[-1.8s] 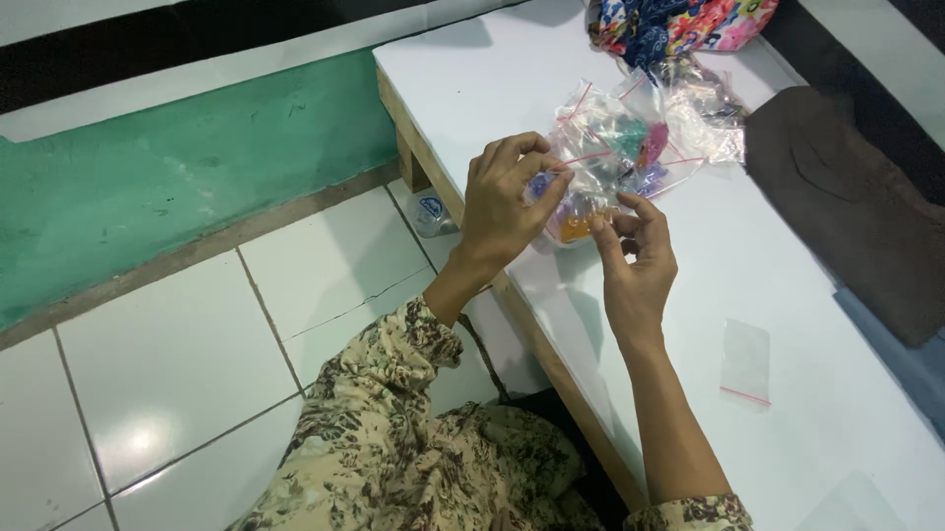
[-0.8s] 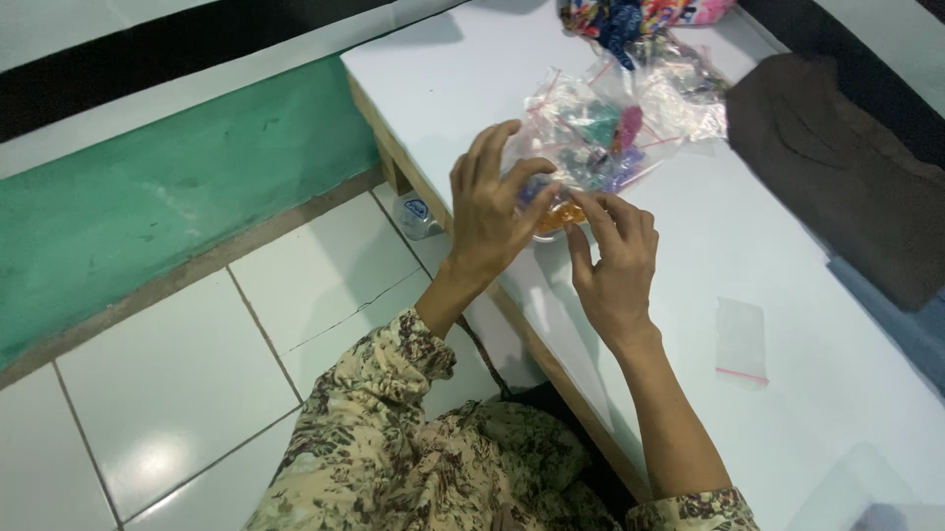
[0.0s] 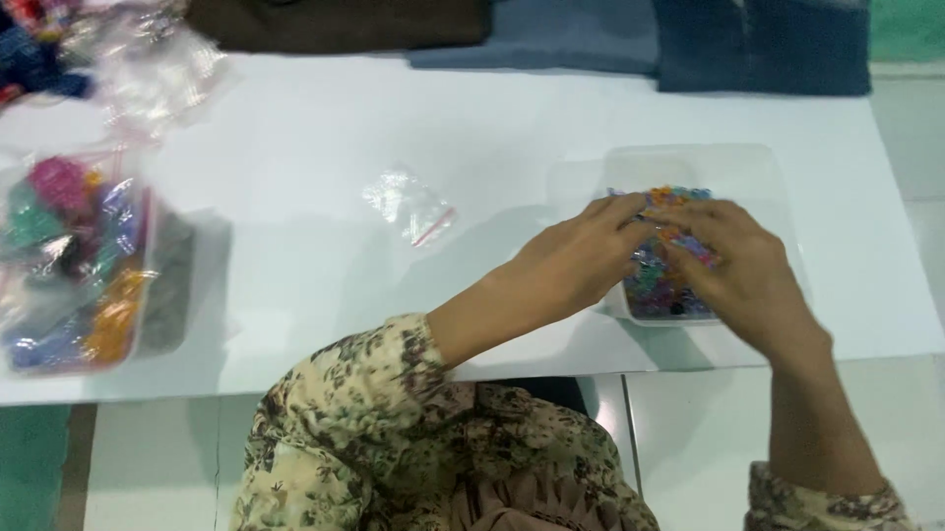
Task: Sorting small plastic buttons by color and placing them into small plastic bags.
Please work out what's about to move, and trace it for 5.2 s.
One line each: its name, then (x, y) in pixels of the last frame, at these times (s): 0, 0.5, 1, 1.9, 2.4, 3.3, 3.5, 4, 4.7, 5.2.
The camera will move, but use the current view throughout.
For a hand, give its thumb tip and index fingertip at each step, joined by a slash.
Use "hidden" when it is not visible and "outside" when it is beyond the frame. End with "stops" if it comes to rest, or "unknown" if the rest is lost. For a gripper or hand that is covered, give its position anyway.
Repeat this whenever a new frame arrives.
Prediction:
translucent purple button: hidden hidden hidden hidden hidden hidden (572, 184) (470, 176) stops
left hand: (628, 266)/(655, 224) (658, 273)/(642, 198) (608, 303)/(628, 315) (648, 266)/(659, 288) (642, 248)/(636, 263) (639, 205)/(656, 200) (567, 193)/(563, 170) (459, 186)/(457, 162) (643, 200)/(647, 230) (635, 211)/(642, 229)
right hand: (667, 251)/(657, 209) (714, 262)/(671, 196) (743, 314)/(701, 300) (722, 272)/(683, 255) (733, 286)/(709, 280) (707, 266)/(690, 247) (653, 228)/(654, 192) (502, 176)/(501, 171) (701, 223)/(672, 217) (689, 225)/(671, 222)

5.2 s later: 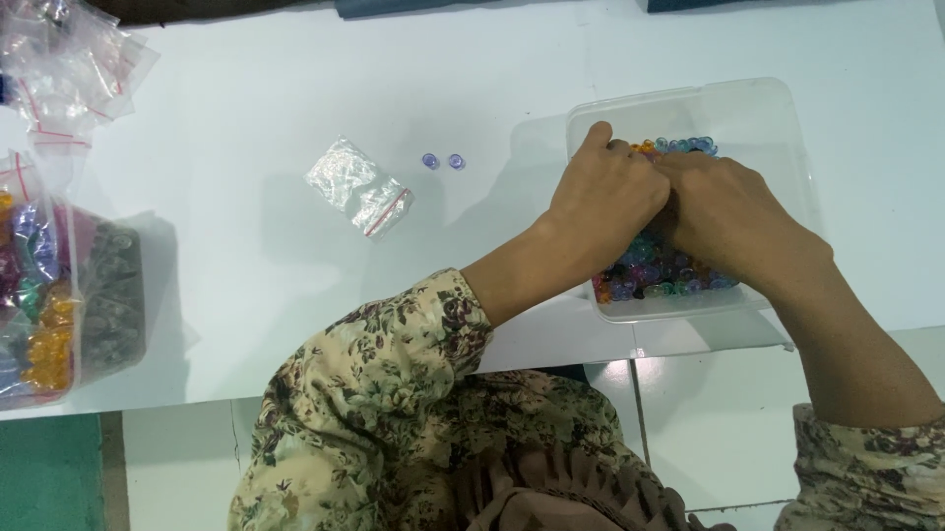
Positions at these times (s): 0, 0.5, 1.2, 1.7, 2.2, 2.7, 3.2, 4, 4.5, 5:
translucent purple button: hidden (484, 178) (458, 189) (433, 195) stops
translucent purple button: hidden (560, 185) (499, 186) (461, 186) stops
translucent purple button: hidden hidden hidden hidden hidden (534, 196) (491, 217) (444, 241) stops
translucent purple button: hidden hidden hidden hidden hidden (617, 202) (552, 214) (468, 228) stops
left hand: (616, 189)/(624, 210) (473, 181)/(463, 176) (444, 184)/(442, 179) (592, 192)/(604, 230) (601, 202)/(608, 221) (501, 168)/(505, 191) (431, 241)/(426, 224) (623, 180)/(639, 204) (649, 170)/(654, 205) (607, 182)/(638, 181)
right hand: (675, 203)/(655, 199) (558, 204)/(553, 174) (501, 182)/(497, 158) (651, 216)/(664, 221) (653, 210)/(664, 224) (632, 214)/(609, 195) (466, 233)/(461, 235) (709, 210)/(684, 199) (712, 213)/(713, 225) (680, 193)/(662, 166)

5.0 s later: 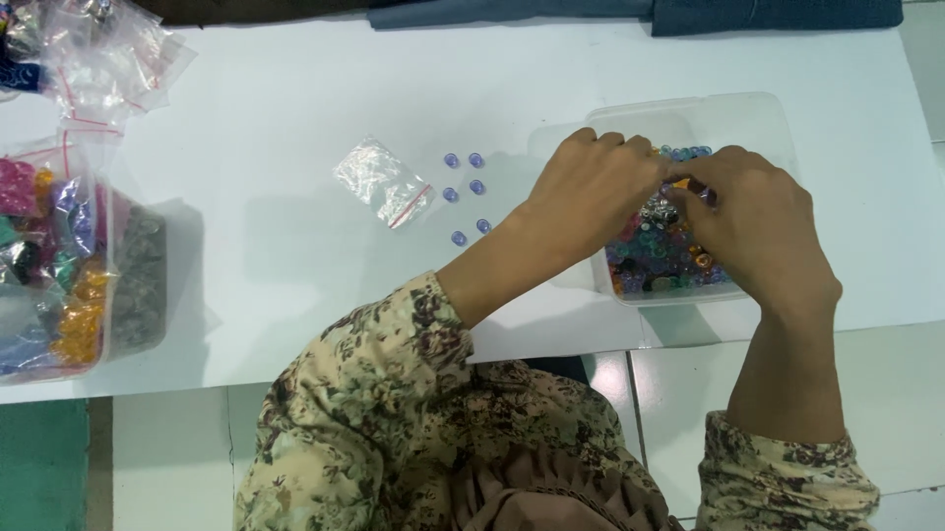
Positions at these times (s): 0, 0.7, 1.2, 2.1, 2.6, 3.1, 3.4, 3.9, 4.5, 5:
translucent purple button: hidden hidden hidden (465, 257) (473, 250) (481, 244) stops
translucent purple button: hidden hidden hidden hidden hidden hidden hidden hidden (475, 154) (476, 134)
left hand: (614, 184)/(642, 183) (634, 183)/(639, 185) (615, 194)/(618, 216) (456, 271)/(458, 250) (516, 244)/(518, 224) (624, 243)/(625, 254) (634, 244)/(632, 255) (610, 221)/(632, 223) (439, 169)/(432, 152) (447, 144)/(441, 125)
right hand: (681, 193)/(664, 170) (666, 214)/(663, 203) (665, 218)/(660, 206) (490, 263)/(487, 250) (562, 276)/(558, 257) (670, 260)/(678, 262) (663, 258)/(673, 254) (685, 223)/(680, 229) (467, 162)/(462, 147) (469, 145)/(467, 128)

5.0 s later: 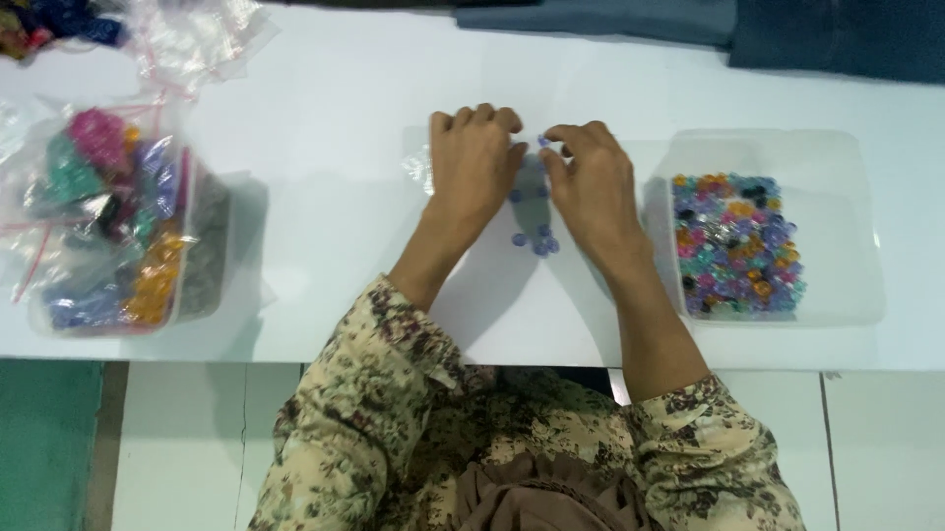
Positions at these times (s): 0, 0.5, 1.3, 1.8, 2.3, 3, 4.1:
small clear zip bag with red seal: (418, 165) (418, 165) (418, 165) (418, 165) (418, 165) (418, 165) (449, 172)
left hand: (519, 148)/(517, 128) (715, 186)/(710, 178) (705, 197)/(707, 213) (746, 200)/(730, 209) (741, 189)/(740, 201) (551, 228)/(540, 229) (431, 229)/(434, 186)
right hand: (547, 152)/(547, 134) (729, 199)/(739, 174) (775, 205)/(761, 196) (802, 189)/(795, 178) (800, 187)/(798, 172) (622, 260)/(622, 242) (467, 203)/(468, 199)

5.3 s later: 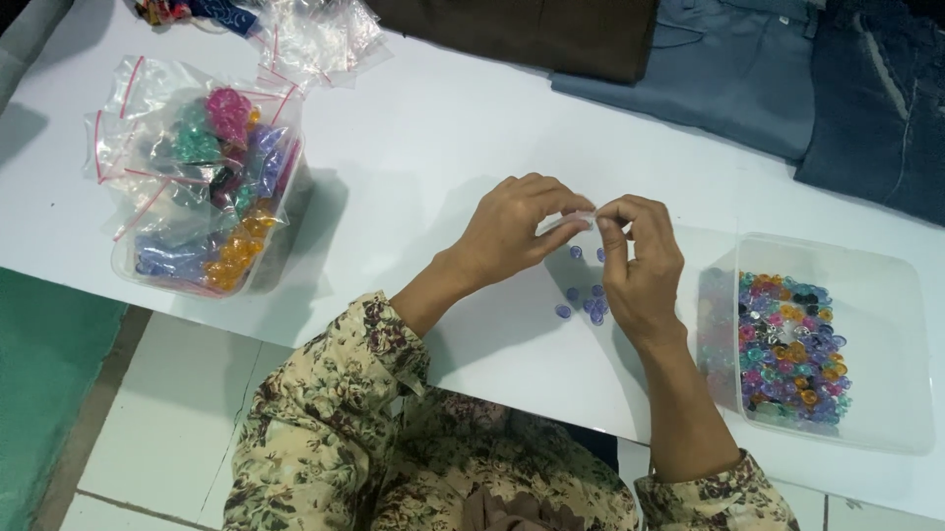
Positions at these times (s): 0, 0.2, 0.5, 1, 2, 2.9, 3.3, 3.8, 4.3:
small clear zip bag with red seal: (585, 217) (594, 217) (580, 229) (591, 210) (595, 207) (610, 217) (616, 203) (619, 202) (612, 208)
left hand: (585, 225)/(588, 211) (582, 216)/(575, 214) (580, 227)/(565, 223) (578, 218)/(584, 211) (583, 208)/(565, 217) (600, 231)/(599, 225) (589, 220)/(593, 218) (598, 237)/(593, 225) (584, 230)/(570, 232)
right hand: (606, 215)/(599, 212) (617, 218)/(611, 212) (596, 227)/(591, 223) (610, 216)/(601, 211) (593, 226)/(598, 224) (590, 226)/(603, 236) (596, 224)/(597, 235) (592, 225)/(595, 228) (610, 231)/(610, 237)

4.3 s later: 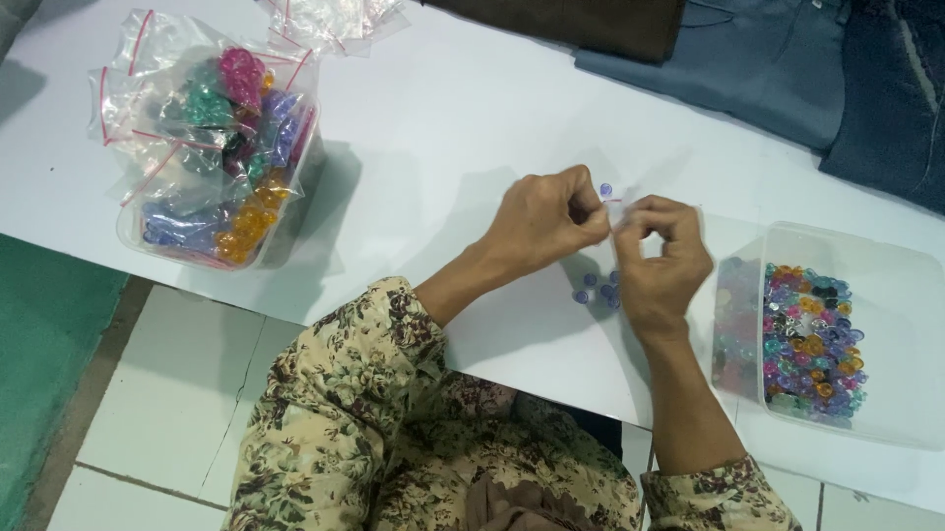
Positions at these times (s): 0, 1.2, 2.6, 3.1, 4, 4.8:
small clear zip bag with red seal: (632, 192) (620, 214) (588, 183) (586, 184) stops
translucent purple button: hidden hidden (604, 210) (604, 210) hidden (619, 181)
translucent purple button: hidden hidden (629, 172) (588, 177) hidden hidden
left hand: (607, 213)/(592, 215) (618, 226)/(640, 178) (602, 204)/(597, 152) stops
right hand: (632, 215)/(633, 221) (644, 206)/(630, 193) (630, 174)/(626, 161) (626, 183)/(621, 161) (606, 211)/(611, 187) (621, 186)/(621, 163)

